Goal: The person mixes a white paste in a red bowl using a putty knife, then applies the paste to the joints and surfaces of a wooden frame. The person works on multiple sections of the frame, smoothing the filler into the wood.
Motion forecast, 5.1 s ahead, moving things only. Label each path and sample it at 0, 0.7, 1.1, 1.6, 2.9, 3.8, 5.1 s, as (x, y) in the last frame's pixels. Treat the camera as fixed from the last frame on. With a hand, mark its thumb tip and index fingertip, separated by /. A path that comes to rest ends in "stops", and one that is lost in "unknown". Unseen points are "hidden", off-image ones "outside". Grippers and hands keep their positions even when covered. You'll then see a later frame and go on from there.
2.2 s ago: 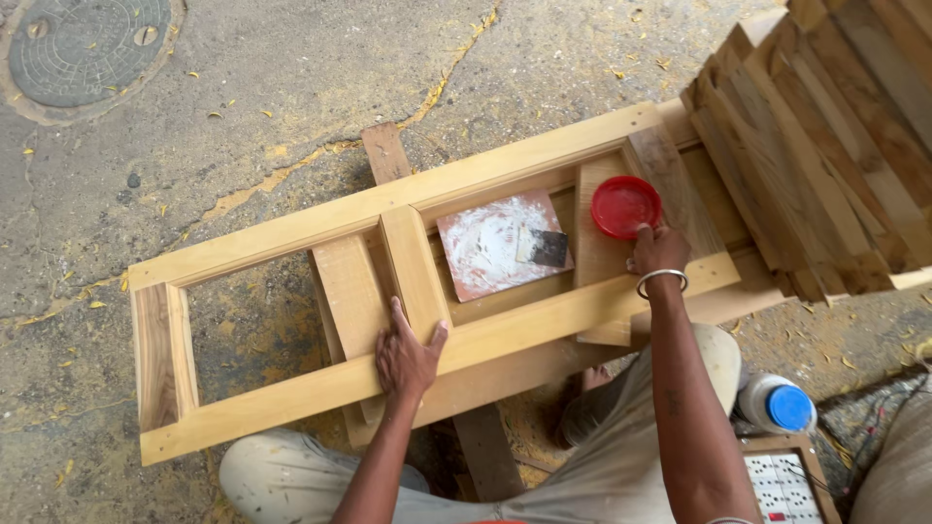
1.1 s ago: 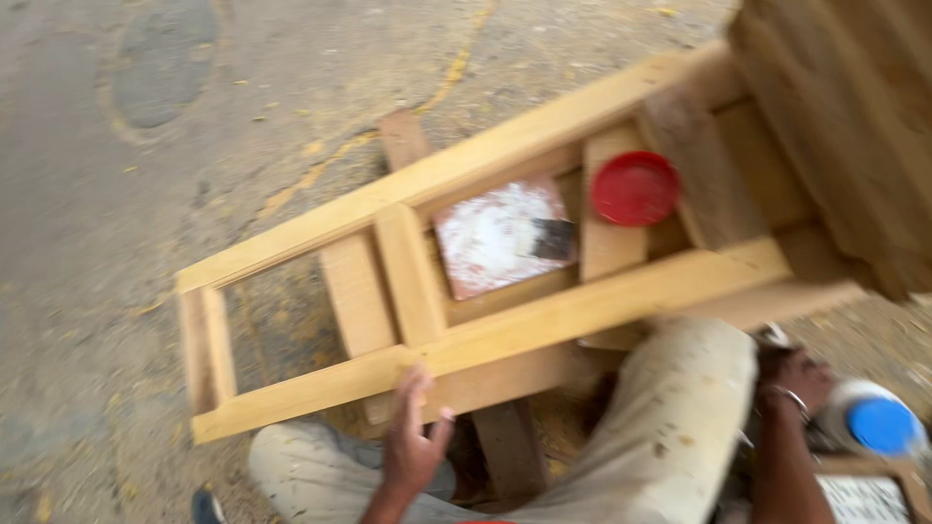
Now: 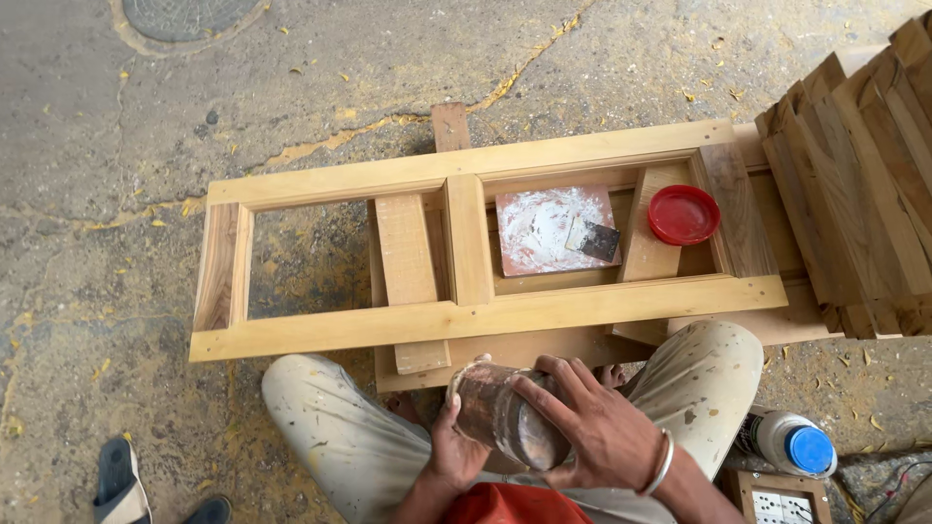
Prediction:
brown stained jar: (498, 410) (412, 379) (409, 336) (431, 307) (440, 316) (429, 277) (419, 299)
round dark stained lid: (539, 424) (531, 322) (561, 313) stops
metal putty knife blade: (593, 239) (593, 239) (592, 242) (582, 247) (498, 330) (573, 266) (586, 237)
left hand: (453, 396)/(485, 363) (343, 368)/(393, 334) (349, 340)/(386, 309) (377, 303)/(412, 280) (407, 312)/(424, 278) (385, 284)/(395, 257) (371, 308)/(390, 275)
right hand: (543, 481)/(517, 371) (515, 343)/(535, 296) (595, 250)/(609, 232) (588, 269)/(608, 230) (498, 319)/(502, 306) (591, 255)/(598, 250) (577, 259)/(600, 227)

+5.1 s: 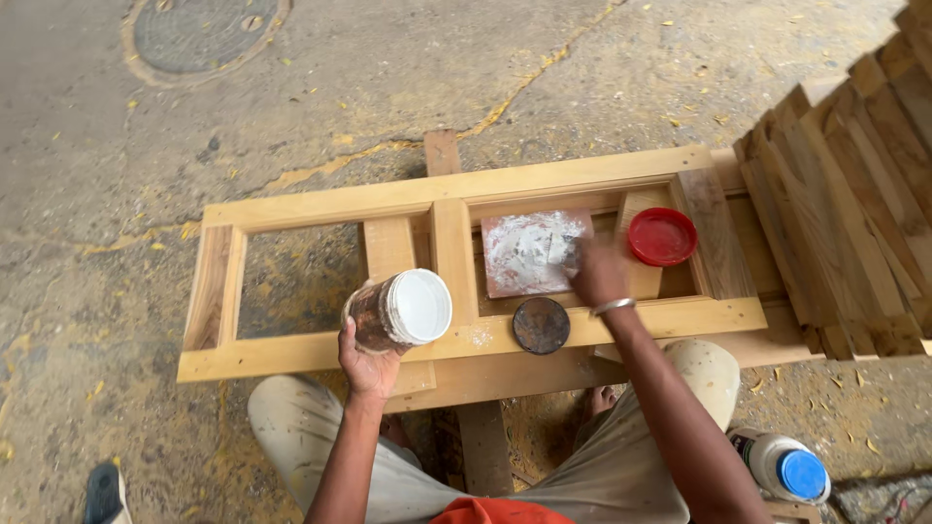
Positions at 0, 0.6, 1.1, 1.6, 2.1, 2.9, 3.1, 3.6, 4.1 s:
brown stained jar: (396, 311) (493, 340) (620, 363) (755, 415) (702, 399) (711, 416) stops
round dark stained lid: (540, 325) (532, 340) (640, 389) (764, 415) (707, 405) (716, 418) stops
white Anchor glue jar: (772, 460) (772, 460) (772, 460) (772, 460) (772, 460) (762, 452) (743, 454) (835, 457) (508, 338)
blue plastic lid: (802, 473) (802, 473) (802, 473) (802, 473) (802, 473) (783, 457) (770, 469) outside (579, 395)
left hand: (347, 319)/(370, 288) (450, 326)/(476, 310) (589, 336)/(607, 319) (517, 357)/(513, 350) (449, 384)/(446, 380) (508, 381)/(504, 378) (516, 380)/(514, 379) (622, 405)/(618, 399) (458, 352)/(503, 323)
right hand: (555, 275)/(578, 244) (521, 373)/(525, 292) (639, 403)/(698, 332) (743, 417)/(802, 399) (678, 406)/(738, 395) (752, 439)/(826, 479) (737, 439)/(814, 479) (830, 481)/(874, 471) (557, 433)/(622, 346)

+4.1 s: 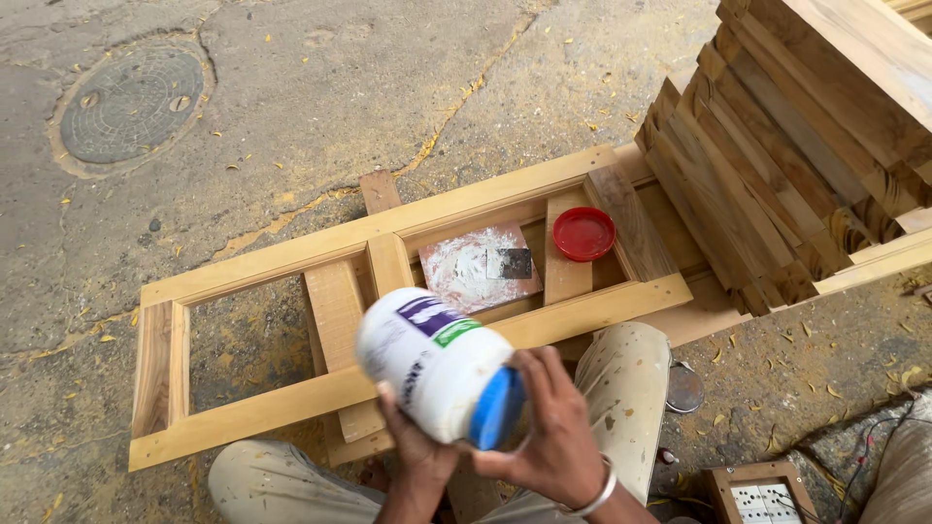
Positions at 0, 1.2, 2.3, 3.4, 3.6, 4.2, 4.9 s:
metal putty knife blade: (508, 263) (508, 263) (496, 263) (505, 251) (501, 249) (499, 230) (483, 237)
white Anchor glue jar: (430, 364) (363, 352) (389, 225) (405, 199) (404, 199) (410, 205) (405, 212)
blue plastic lid: (497, 408) (586, 295) (588, 305) stops
left hand: (380, 387)/(430, 349) (303, 370)/(346, 333) (368, 240)/(361, 214) (403, 222)/(376, 184) (405, 221)/(377, 185) (395, 214)/(392, 194) (385, 220)/(391, 203)
right hand: (463, 451)/(514, 354) (564, 325)/(588, 278) (506, 261)/(513, 257) (514, 250)/(517, 258) (514, 252)/(517, 260) (507, 240)/(507, 241) (500, 245)/(494, 245)

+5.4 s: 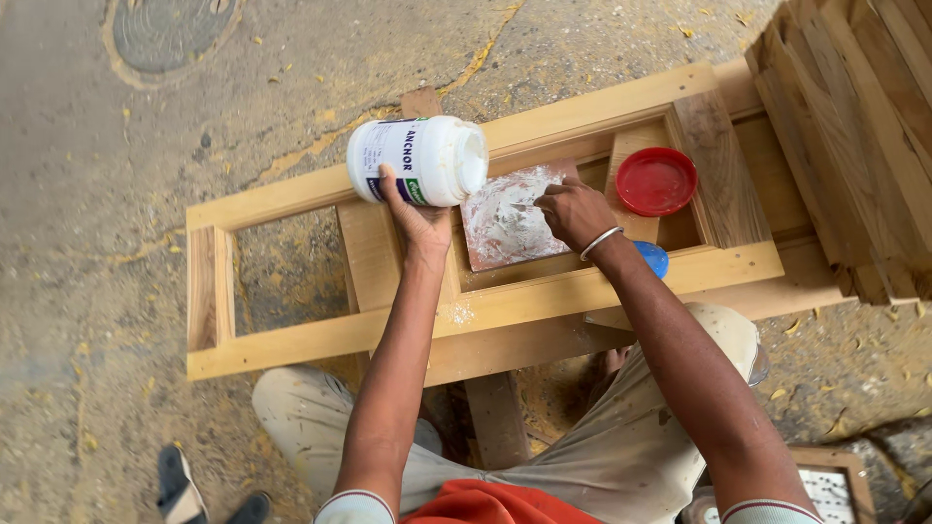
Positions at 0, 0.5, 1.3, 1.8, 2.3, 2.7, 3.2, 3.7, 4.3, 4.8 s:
metal putty knife blade: (527, 208) (537, 233) (555, 217) (556, 200) (549, 217) (506, 186) (508, 195) (536, 186) (524, 187) (507, 216)
white Anchor glue jar: (415, 162) (412, 164) (418, 165) (419, 166) (417, 174) (406, 160) (429, 165) (416, 168) (449, 185) (431, 183)
left hand: (380, 171)/(400, 146) (378, 179)/(398, 155) (376, 180)/(403, 158) (383, 177)/(405, 153) (372, 196)/(403, 165) (388, 181)/(367, 162) (414, 181)/(385, 159) (386, 177)/(390, 155) (409, 191)/(436, 176) (391, 193)/(421, 178)
right hand: (546, 208)/(537, 206) (552, 236)/(562, 235) (560, 210)/(566, 202) (561, 196)/(567, 186) (556, 206)/(564, 194) (530, 190)/(534, 185) (504, 208)/(493, 205) (535, 177)/(536, 175) (532, 173)/(533, 172) (526, 203)/(525, 190)

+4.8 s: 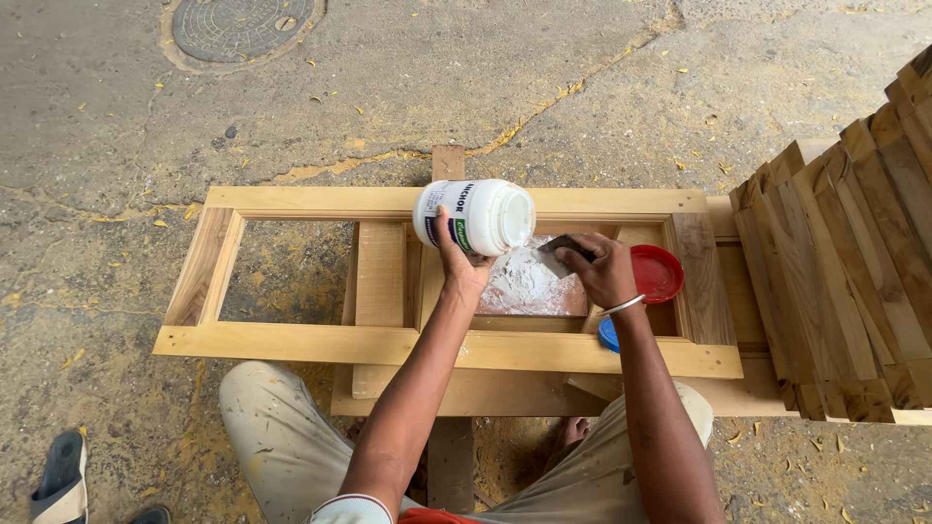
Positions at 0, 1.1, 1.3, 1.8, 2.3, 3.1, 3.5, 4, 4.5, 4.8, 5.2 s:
metal putty knife blade: (561, 255) (559, 281) (573, 281) stops
white Anchor glue jar: (472, 217) (431, 234) (440, 238) (484, 271) (520, 290) (546, 373) (513, 404) (575, 451) outside outside outside
blue plastic lid: (610, 335) (610, 335) (610, 335) (605, 288) (567, 312) (638, 386) (596, 430) (674, 472) (620, 510) (592, 511) (531, 490)
left hand: (438, 214)/(460, 211) (380, 241)/(420, 218) (387, 247)/(430, 227) (433, 268)/(479, 254) (478, 285)/(512, 269) (493, 383)/(495, 283) (470, 443)/(492, 342) (522, 510)/(540, 386) outside/(565, 486) outside/(556, 499) outside/(472, 484)
right hand: (560, 254)/(561, 243) (570, 274)/(577, 266) (583, 262)/(600, 241) (582, 306)/(612, 268) (540, 334)/(590, 281) (668, 416)/(657, 323) (606, 460)/(623, 383) (671, 510)/(693, 418) outside/(609, 453) outside/(583, 454) outside/(567, 448)

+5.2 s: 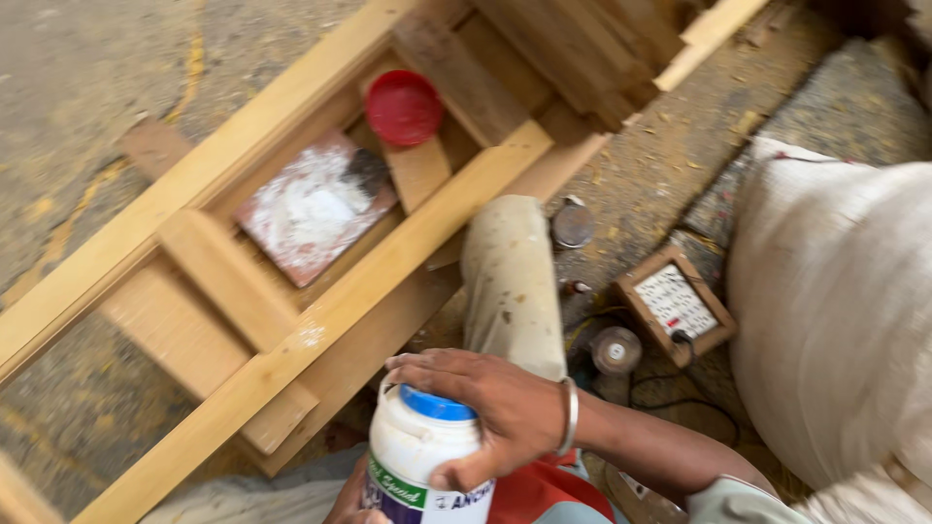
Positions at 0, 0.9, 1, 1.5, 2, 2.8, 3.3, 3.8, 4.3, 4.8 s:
metal putty knife blade: (360, 178) (360, 178) (360, 178) (360, 178) (360, 178) (339, 189) (341, 186) (288, 254) (300, 239) (282, 246)
white Anchor glue jar: (428, 463) (646, 312) (681, 251) (624, 220) (601, 249) hidden hidden hidden hidden hidden
blue plastic lid: (438, 400) (721, 306) (731, 249) (648, 217) (611, 246) hidden hidden hidden hidden hidden
left hand: (380, 514)/(400, 428) (394, 345)/(398, 320) (334, 340)/(337, 317) (183, 363)/(149, 351) (264, 281)/(221, 257) (310, 266)/(256, 207) (279, 230)/(269, 199) stops
right hand: (450, 487)/(407, 378) (727, 286)/(761, 318) (731, 233)/(761, 254) (639, 208)/(668, 216) (560, 121)/(594, 158) (358, 182)/(362, 171) (354, 177)/(367, 174) (316, 236)/(306, 238) (319, 211)/(313, 227) (318, 222)/(306, 241)

